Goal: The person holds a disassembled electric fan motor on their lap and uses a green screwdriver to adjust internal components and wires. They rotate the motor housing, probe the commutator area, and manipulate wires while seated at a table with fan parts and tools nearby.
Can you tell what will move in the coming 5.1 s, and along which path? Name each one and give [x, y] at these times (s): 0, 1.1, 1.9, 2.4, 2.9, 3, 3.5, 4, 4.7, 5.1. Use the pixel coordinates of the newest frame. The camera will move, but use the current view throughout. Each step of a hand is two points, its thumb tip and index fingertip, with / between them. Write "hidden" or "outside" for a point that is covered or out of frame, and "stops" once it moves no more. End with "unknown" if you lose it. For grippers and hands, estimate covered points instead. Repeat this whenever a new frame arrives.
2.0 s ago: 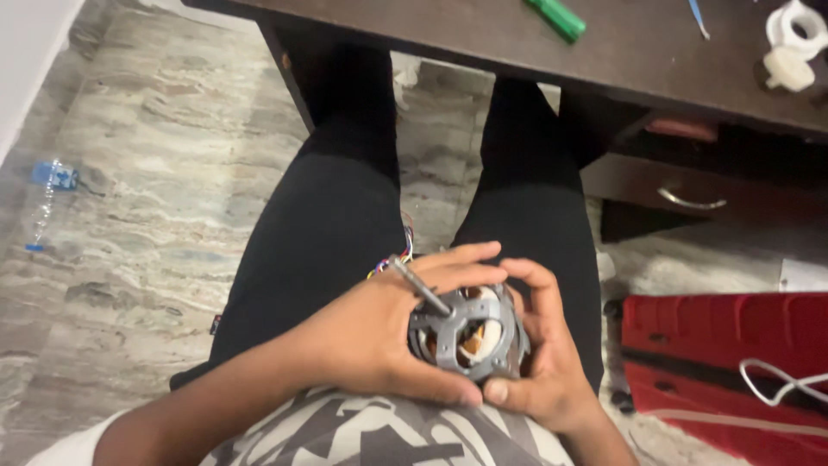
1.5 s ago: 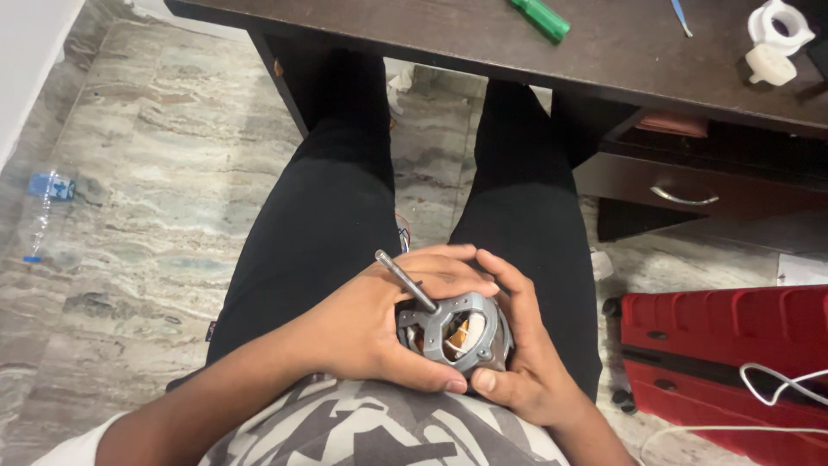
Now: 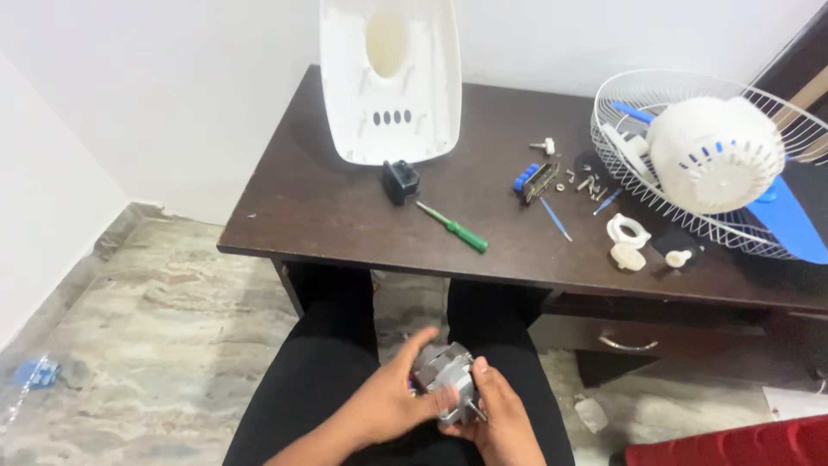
gray metal fan motor: [446, 379] [397, 375] [405, 392] [409, 390] [404, 392] [403, 394] [406, 391] [406, 391] [410, 391] [417, 393]
green screwdriver: [454, 228] [467, 245] [431, 363] [426, 356] [417, 353] [416, 354] [419, 351] [421, 351] [428, 362] [459, 402]
left hand: [458, 398]/[432, 329] [394, 344]/[402, 346] [404, 370]/[405, 359] [412, 373]/[409, 361] [412, 372]/[407, 360] [413, 372]/[410, 359] [411, 371]/[408, 358] [416, 370]/[410, 357] [434, 394]/[409, 369] [439, 409]/[404, 371]
right hand: [484, 362]/[456, 368] [470, 253]/[483, 252] [437, 370]/[447, 349] [427, 359]/[433, 342] [422, 354]/[423, 338] [421, 356]/[423, 339] [426, 352]/[427, 332] [430, 353]/[430, 331] [440, 361]/[441, 343] [465, 399]/[484, 413]

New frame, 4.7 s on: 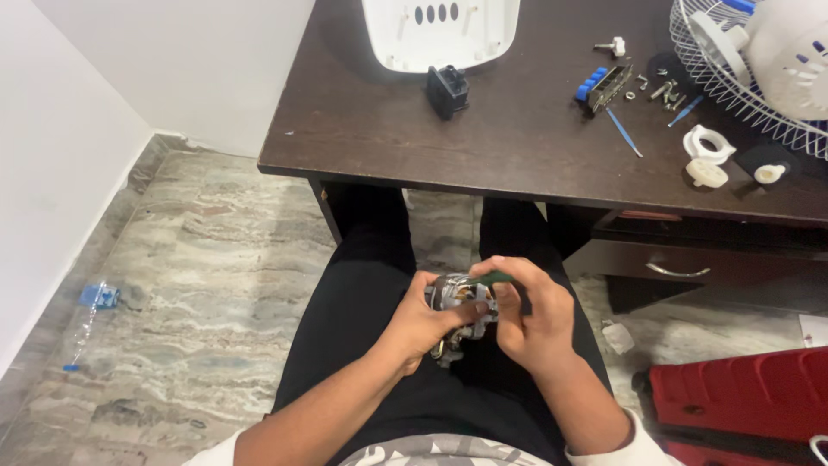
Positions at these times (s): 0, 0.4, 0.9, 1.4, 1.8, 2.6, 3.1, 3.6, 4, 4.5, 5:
gray metal fan motor: [455, 308] [463, 310] [474, 318] [471, 329] [475, 330] [467, 324] [463, 327] stops
green screwdriver: [484, 278] [511, 318] [525, 338] [529, 348] [536, 350] [538, 338] [533, 341] [532, 337] [526, 344] [524, 347] [536, 342]
left hand: [482, 310]/[452, 287] [488, 325]/[448, 289] [493, 347]/[467, 271] [461, 380]/[467, 290] [474, 380]/[477, 296] [474, 364]/[474, 288] [466, 363]/[474, 289] [467, 358]/[479, 293] [463, 368]/[478, 306] stops
right hand: [496, 277]/[499, 258] [517, 315]/[537, 329] [532, 348]/[546, 340] [533, 356]/[549, 350] [531, 356]/[557, 340] [548, 328]/[546, 350] [541, 330]/[545, 354] [539, 336]/[538, 335] [526, 349]/[535, 342] [531, 355]/[533, 346] [548, 341]/[544, 336]

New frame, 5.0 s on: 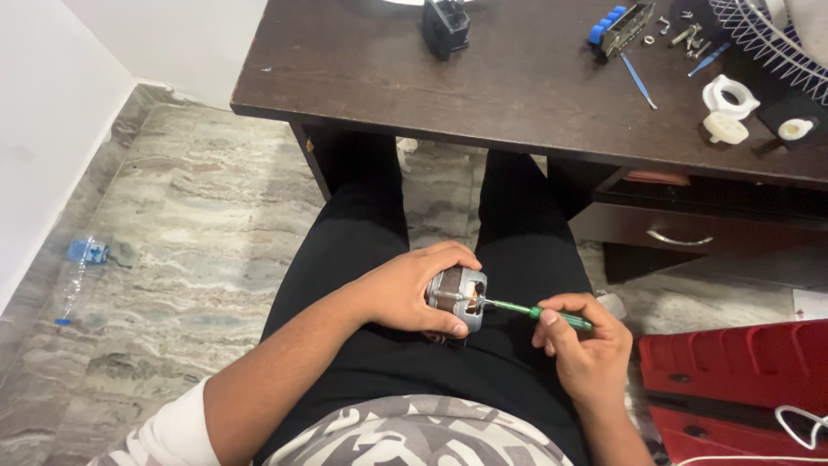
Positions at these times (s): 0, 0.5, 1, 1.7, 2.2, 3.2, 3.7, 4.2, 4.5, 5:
gray metal fan motor: [454, 298] [454, 296] [455, 298] [454, 295] [456, 297] [456, 313] [454, 318] [453, 317] [454, 315] [456, 308]
green screwdriver: [534, 312] [534, 313] [531, 310] [526, 306] [534, 309] [509, 352] [506, 353] [493, 345] [508, 347] [515, 340]
left hand: [460, 335]/[475, 268] [460, 335]/[475, 269] [462, 337]/[475, 267] [462, 333]/[471, 264] [465, 329]/[479, 270] [445, 362]/[479, 289] [443, 356]/[473, 297] [445, 354]/[473, 298] [445, 355]/[471, 295] [446, 352]/[472, 288]
right hand: [547, 311]/[543, 307] [544, 311]/[541, 310] [546, 306]/[543, 295] [530, 314]/[534, 311] [538, 309]/[538, 309] [504, 359]/[511, 341] [500, 358]/[504, 348] [500, 345]/[504, 347] [501, 354]/[509, 339] [509, 353]/[512, 336]

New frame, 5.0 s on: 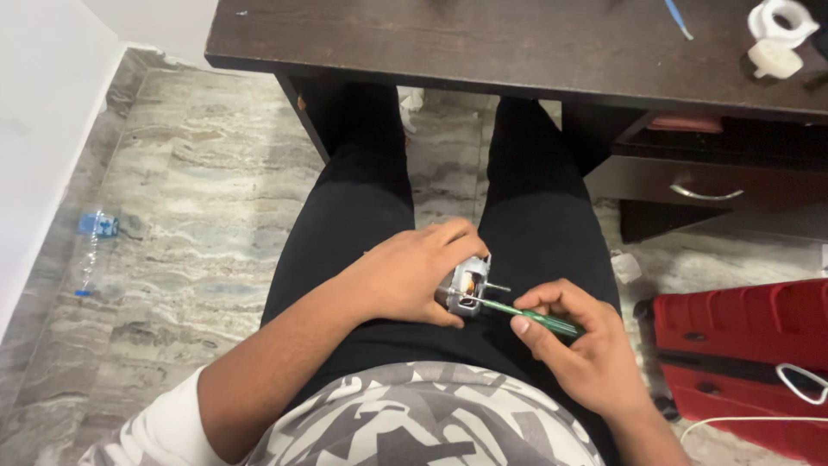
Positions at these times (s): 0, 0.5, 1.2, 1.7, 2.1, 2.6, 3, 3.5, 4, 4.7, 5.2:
gray metal fan motor: [462, 283] [453, 274] [455, 272] [463, 267] [475, 265] [474, 263] [465, 265] [455, 258] stops
green screwdriver: [525, 315] [495, 238] [481, 229] [488, 225] [502, 213] [491, 212] [489, 220] [575, 217] [541, 247] [540, 256] [534, 246]
left hand: [452, 329]/[478, 261] [438, 321]/[469, 228] [455, 315]/[468, 232] [461, 316]/[466, 212] [470, 319]/[489, 215] [474, 313]/[485, 221] [473, 311]/[486, 223] [466, 285]/[475, 223] stops
right hand: [519, 328]/[522, 311] [465, 327]/[481, 243] [453, 321]/[468, 225] [462, 318]/[475, 224] [484, 305]/[487, 224] [480, 303]/[478, 227] [469, 308]/[473, 230] [553, 235]/[559, 201] [543, 246]/[547, 239] [538, 254]/[543, 250] [539, 241]/[576, 205]

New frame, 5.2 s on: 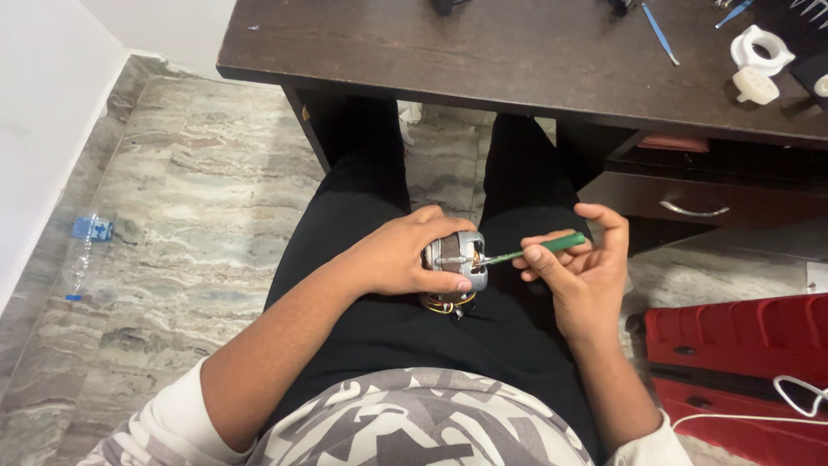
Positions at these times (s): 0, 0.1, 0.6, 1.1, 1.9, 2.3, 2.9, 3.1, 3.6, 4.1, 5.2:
gray metal fan motor: [453, 265] [452, 263] [453, 262] [452, 262] [454, 263] [454, 262] [453, 269] [456, 274] [457, 284] [459, 289] [459, 291]
green screwdriver: [532, 251] [537, 248] [536, 246] [541, 244] [536, 254] [536, 253] [532, 268] [536, 288] [526, 298] [534, 309] [524, 315]
left hand: [463, 291]/[471, 233] [462, 290]/[471, 232] [461, 288]/[472, 231] [462, 290]/[471, 231] [463, 292]/[474, 235] [463, 291]/[474, 234] [463, 297]/[474, 240] [460, 309]/[477, 246] [463, 330]/[478, 259] [464, 334]/[478, 265] [463, 334]/[475, 267]
right hand: [537, 246]/[572, 212] [541, 244]/[565, 216] [544, 242]/[564, 222] [549, 245]/[570, 222] [542, 257]/[558, 234] [542, 255]/[555, 236] [537, 273]/[539, 266] [540, 280]/[545, 290] [532, 298]/[542, 286] [535, 319]/[534, 304] [533, 311]/[532, 311]

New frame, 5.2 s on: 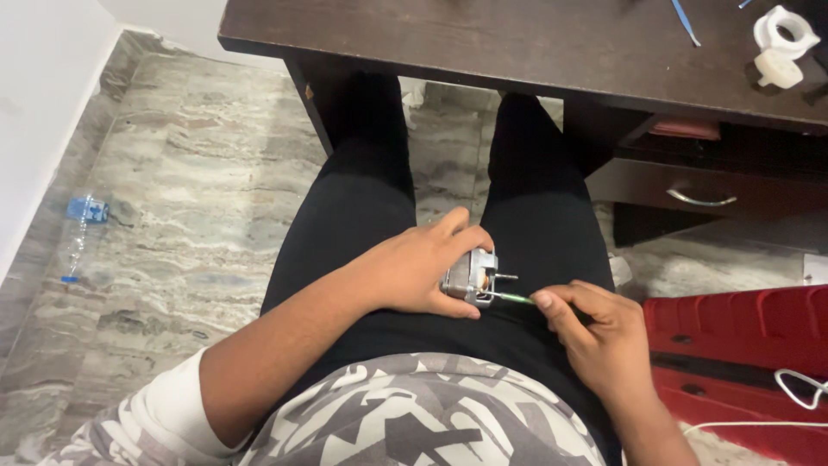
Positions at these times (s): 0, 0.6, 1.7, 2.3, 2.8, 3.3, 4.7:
green screwdriver: [532, 300] [535, 304] [511, 311] [539, 305] [540, 304] [532, 305] [530, 302]
right hand: [541, 296]/[540, 297] [539, 301]/[541, 303] [516, 307]/[523, 309] [538, 311]/[543, 298] [536, 312]/[546, 297] [539, 295]/[537, 299] [538, 300]/[534, 299]

